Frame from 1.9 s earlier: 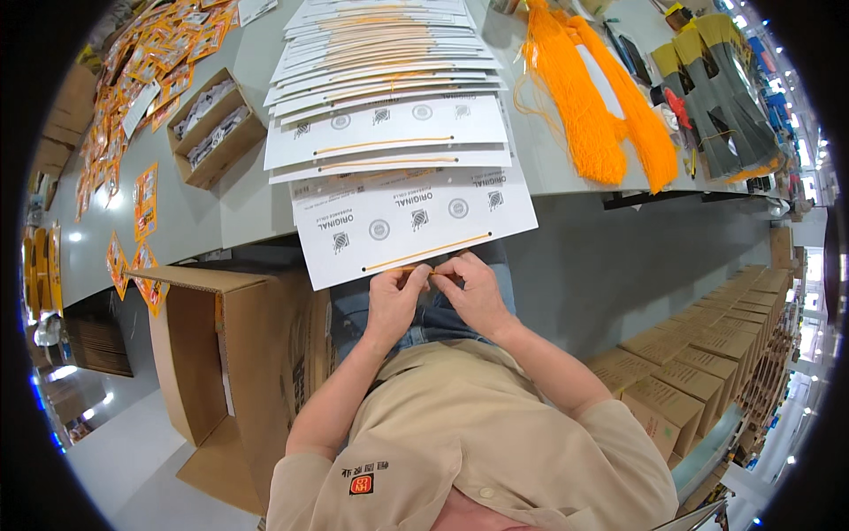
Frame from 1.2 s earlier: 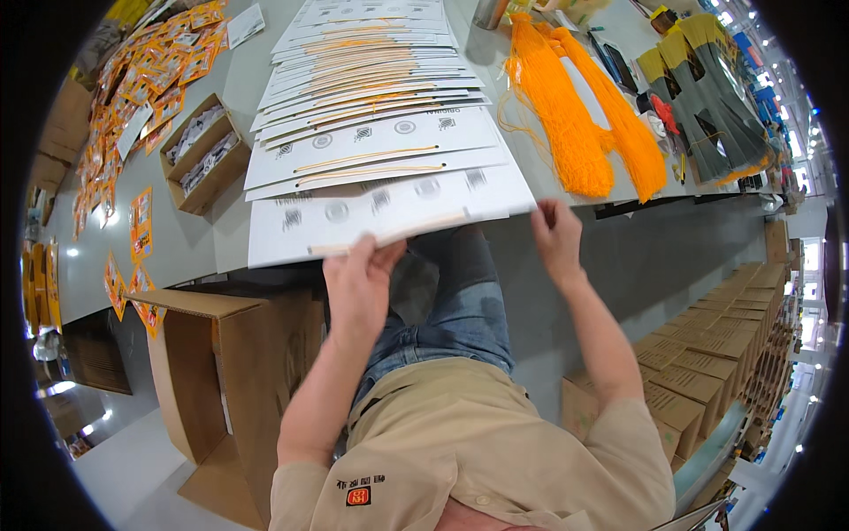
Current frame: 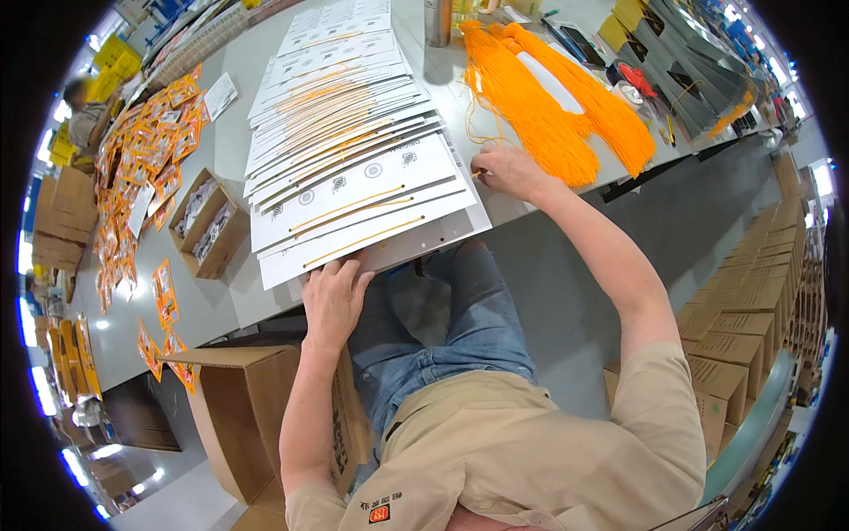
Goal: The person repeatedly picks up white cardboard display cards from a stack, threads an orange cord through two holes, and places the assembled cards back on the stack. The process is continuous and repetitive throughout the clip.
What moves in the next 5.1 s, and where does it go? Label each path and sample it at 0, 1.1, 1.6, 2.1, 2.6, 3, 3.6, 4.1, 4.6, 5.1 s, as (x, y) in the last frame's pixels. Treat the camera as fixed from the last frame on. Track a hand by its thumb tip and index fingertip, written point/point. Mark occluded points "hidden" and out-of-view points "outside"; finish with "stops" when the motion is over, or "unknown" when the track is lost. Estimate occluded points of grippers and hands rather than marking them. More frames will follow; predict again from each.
white printed display card: (411, 244) (392, 260) (396, 267) (381, 279) (389, 275) (396, 276) (393, 285) (395, 285) (406, 280) (408, 278)
orange cord: (475, 130) (473, 162) (468, 184) (419, 267) (424, 264) (422, 319) (407, 280) (406, 282) (424, 295) (424, 296)
left hand: (369, 276)/(356, 264) (376, 289)/(371, 282) (376, 302)/(373, 298) (405, 338)/(406, 324) (380, 322)/(387, 319) (353, 370)/(366, 374) (475, 287)/(486, 292) (487, 285)/(498, 287) (443, 330)/(450, 332) (444, 327)/(451, 333)
right hand: (485, 175)/(480, 172) (514, 198)/(518, 198) (516, 201)/(517, 195) (370, 313)/(365, 305) (363, 319)/(362, 309) (461, 313)/(460, 309) (467, 221)/(467, 216) (482, 259)/(479, 248) (437, 324)/(438, 315) (441, 334)/(442, 327)

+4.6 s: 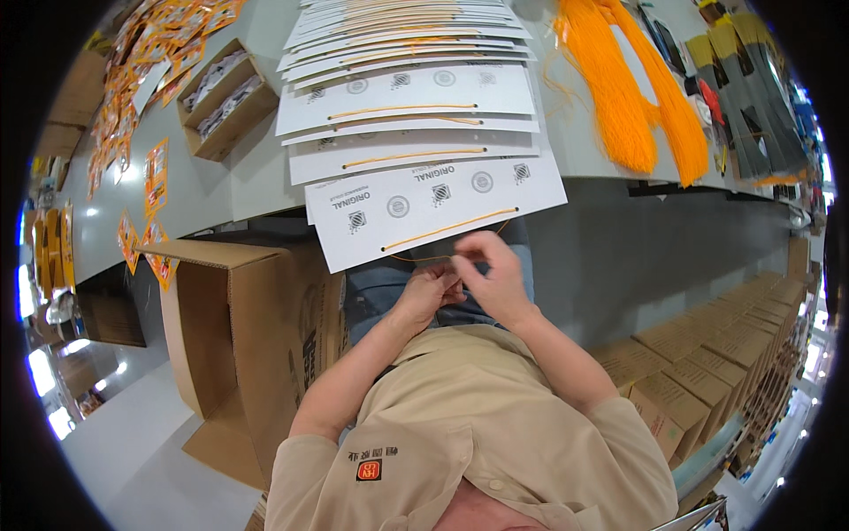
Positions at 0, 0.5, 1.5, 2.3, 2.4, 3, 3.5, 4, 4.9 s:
white printed display card: (438, 206) (439, 205) (420, 210) (410, 163) stops
white printed display card: hidden hidden hidden (458, 180) (458, 177) (417, 209) (420, 207) (430, 205) (428, 211)
orange cord: (451, 227) (450, 228) (422, 244) (412, 161) stops
orange cord: hidden hidden hidden (550, 79) (550, 77) (566, 118) (464, 188) (473, 186) (444, 217)
left hand: (457, 270)/(463, 274) (460, 268)/(464, 275) (404, 238)/(410, 239) (409, 215)/(398, 168) (402, 205)/(402, 179) (400, 290)/(391, 265) (367, 246)/(389, 235) (390, 256)/(393, 243) (496, 252)/(504, 256)
right hand: (460, 262)/(464, 253) (457, 275)/(461, 267) (452, 269)/(456, 261) (579, 122)/(577, 118) (576, 121)/(578, 119) (595, 175)/(597, 173) (396, 233)/(390, 222) (374, 248)/(375, 239) (524, 192)/(526, 184)

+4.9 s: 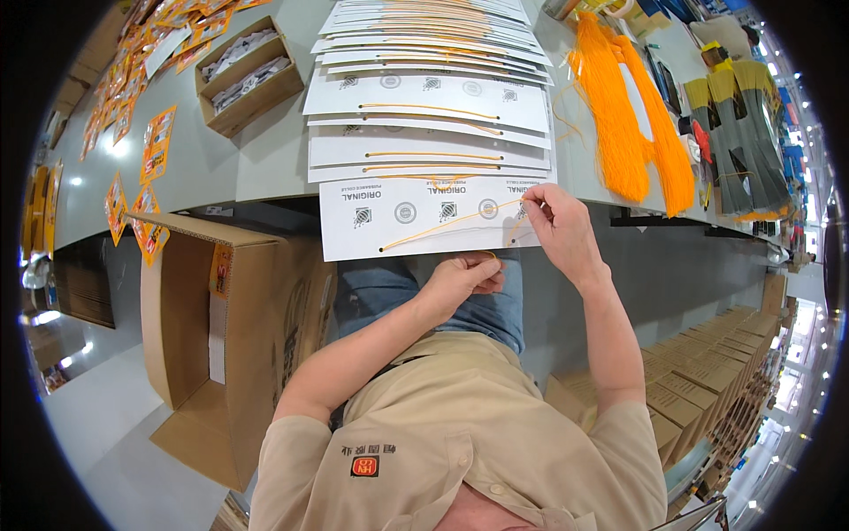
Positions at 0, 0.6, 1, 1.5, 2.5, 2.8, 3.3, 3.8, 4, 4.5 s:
white printed display card: (435, 216) (439, 220) (439, 220) (442, 216) (436, 133) (426, 146) (427, 154) stops
white printed display card: hidden hidden hidden hidden (462, 165) (460, 174) (439, 200) stops
orange cord: (451, 223) (445, 237) (445, 247) (449, 250) (431, 132) (431, 151) stops
orange cord: hidden hidden hidden hidden (562, 112) (560, 104) (568, 127) (479, 183) (484, 182) (417, 245)
left hand: (495, 262)/(501, 267) (506, 282)/(510, 288) (454, 296)/(453, 303) (436, 265)/(438, 262) (449, 168)/(431, 131) (414, 190)/(406, 167) (474, 303)/(479, 279) (373, 247)/(380, 231) (375, 239)/(379, 222) (302, 289)/(311, 287)
right hand: (531, 206)/(533, 199) (524, 253)/(524, 241) (448, 275)/(449, 269) (449, 280)/(450, 272) (568, 163)/(569, 157) (552, 157)/(554, 154) (587, 172)/(585, 171) (410, 218)/(407, 207) (403, 214)/(401, 206) (469, 270)/(472, 265)

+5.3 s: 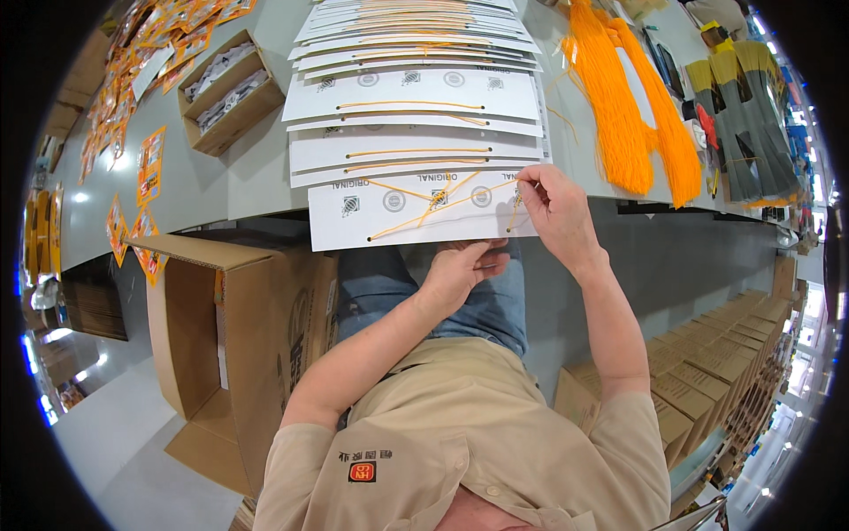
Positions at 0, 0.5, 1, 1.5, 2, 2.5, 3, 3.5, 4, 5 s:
white printed display card: (427, 208) (432, 209) (434, 215) (428, 214) (427, 174) (408, 164) (411, 176) stops
white printed display card: hidden hidden hidden hidden hidden (455, 185) (444, 208) (428, 212) (424, 215) (433, 213)
orange cord: (444, 208) (438, 234) (440, 246) (430, 248) (421, 190) (410, 175) stops
orange cord: hidden hidden hidden hidden hidden (558, 91) (574, 116) (479, 191) (474, 193) (487, 193)
left hand: (486, 234)/(498, 232) (461, 280)/(469, 286) (431, 250)/(431, 248) (422, 249)/(427, 249) (397, 178)/(394, 153) (407, 200)/(390, 174) (425, 258)/(423, 248) (429, 280)/(433, 266) (376, 255)/(383, 242) (396, 252)/(403, 246)
right hand: (524, 185)/(526, 178) (471, 289)/(474, 284) (444, 289)/(445, 277) (443, 286)/(448, 281) (571, 213)/(575, 205) (567, 147)/(572, 146) (579, 176)/(582, 169) (400, 233)/(395, 223) (397, 238)/(394, 230) (385, 242)/(385, 232)

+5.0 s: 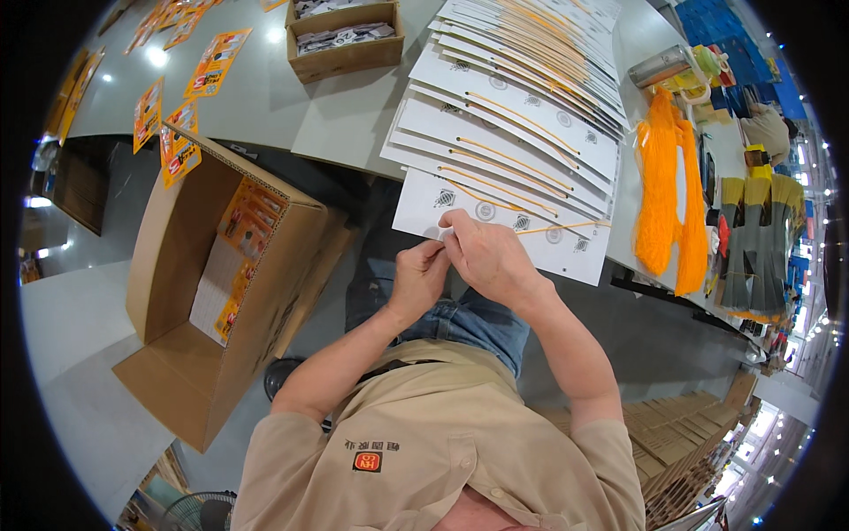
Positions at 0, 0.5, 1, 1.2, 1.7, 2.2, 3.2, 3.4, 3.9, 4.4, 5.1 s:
white printed display card: (501, 228) (500, 228) (499, 231) (498, 231) (499, 232) (494, 233) (495, 229) (495, 229) (497, 234) (493, 233) (514, 163)
orange cord: (550, 230) (485, 254) (503, 241) (502, 243) (502, 246) (494, 245) (493, 251) (493, 251) (495, 255) (481, 259) (503, 159)
left hand: (442, 251)/(449, 247) (350, 292)/(353, 291) (541, 287)/(540, 295) (538, 281)/(539, 287) (531, 265)/(538, 259) (519, 301)/(520, 309) (480, 285)/(485, 290) (494, 307)/(493, 315) (484, 271)/(479, 276) (464, 254)/(466, 249) (516, 188)/(509, 159)
right hand: (452, 238)/(454, 229) (553, 286)/(554, 281) (568, 258)/(570, 252) (568, 261)/(570, 256) (571, 267)/(573, 260) (537, 297)/(543, 286) (496, 300)/(498, 296) (488, 283)/(486, 279) (490, 293)/(490, 285) (500, 288)/(503, 286) (618, 240)/(611, 246)

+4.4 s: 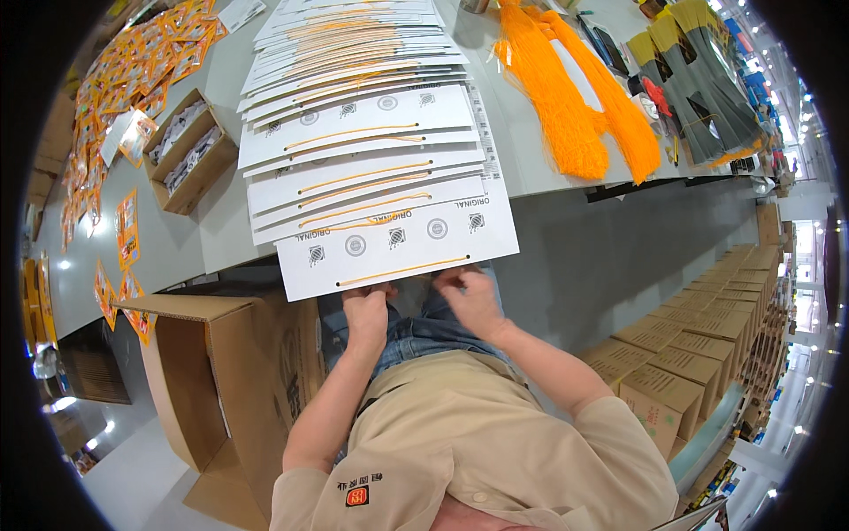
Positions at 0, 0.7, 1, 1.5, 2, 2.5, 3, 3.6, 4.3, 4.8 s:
white printed display card: (398, 242) (362, 176) (363, 194) (366, 199) hidden hidden hidden hidden hidden hidden
white printed display card: hidden (402, 197) (416, 202) (401, 223) (379, 230) (374, 233) (389, 227) (386, 233) (396, 230) (398, 232)
orange cord: (403, 269) (353, 179) (352, 197) hidden hidden hidden hidden hidden hidden hidden
orange cord: hidden (527, 139) (517, 136) (521, 155) (438, 200) (420, 207) (392, 270) (407, 228) (407, 247) (413, 251)
left hand: (387, 274)/(387, 268) (376, 197)/(362, 173) (370, 229)/(355, 193) (381, 256)/(374, 247) (434, 311)/(432, 297) (346, 268)/(348, 252) (308, 347)/(316, 344) (463, 253)/(473, 259) (427, 286)/(437, 291) (397, 263)/(399, 262)
right hand: (437, 284)/(440, 281) (537, 170)/(536, 179) (536, 168)/(540, 167) (534, 206)/(538, 204) (381, 257)/(373, 245) (350, 258)/(349, 250) (445, 290)/(448, 286) (480, 190)/(481, 185) (440, 297)/(444, 292) (416, 300)/(416, 289)

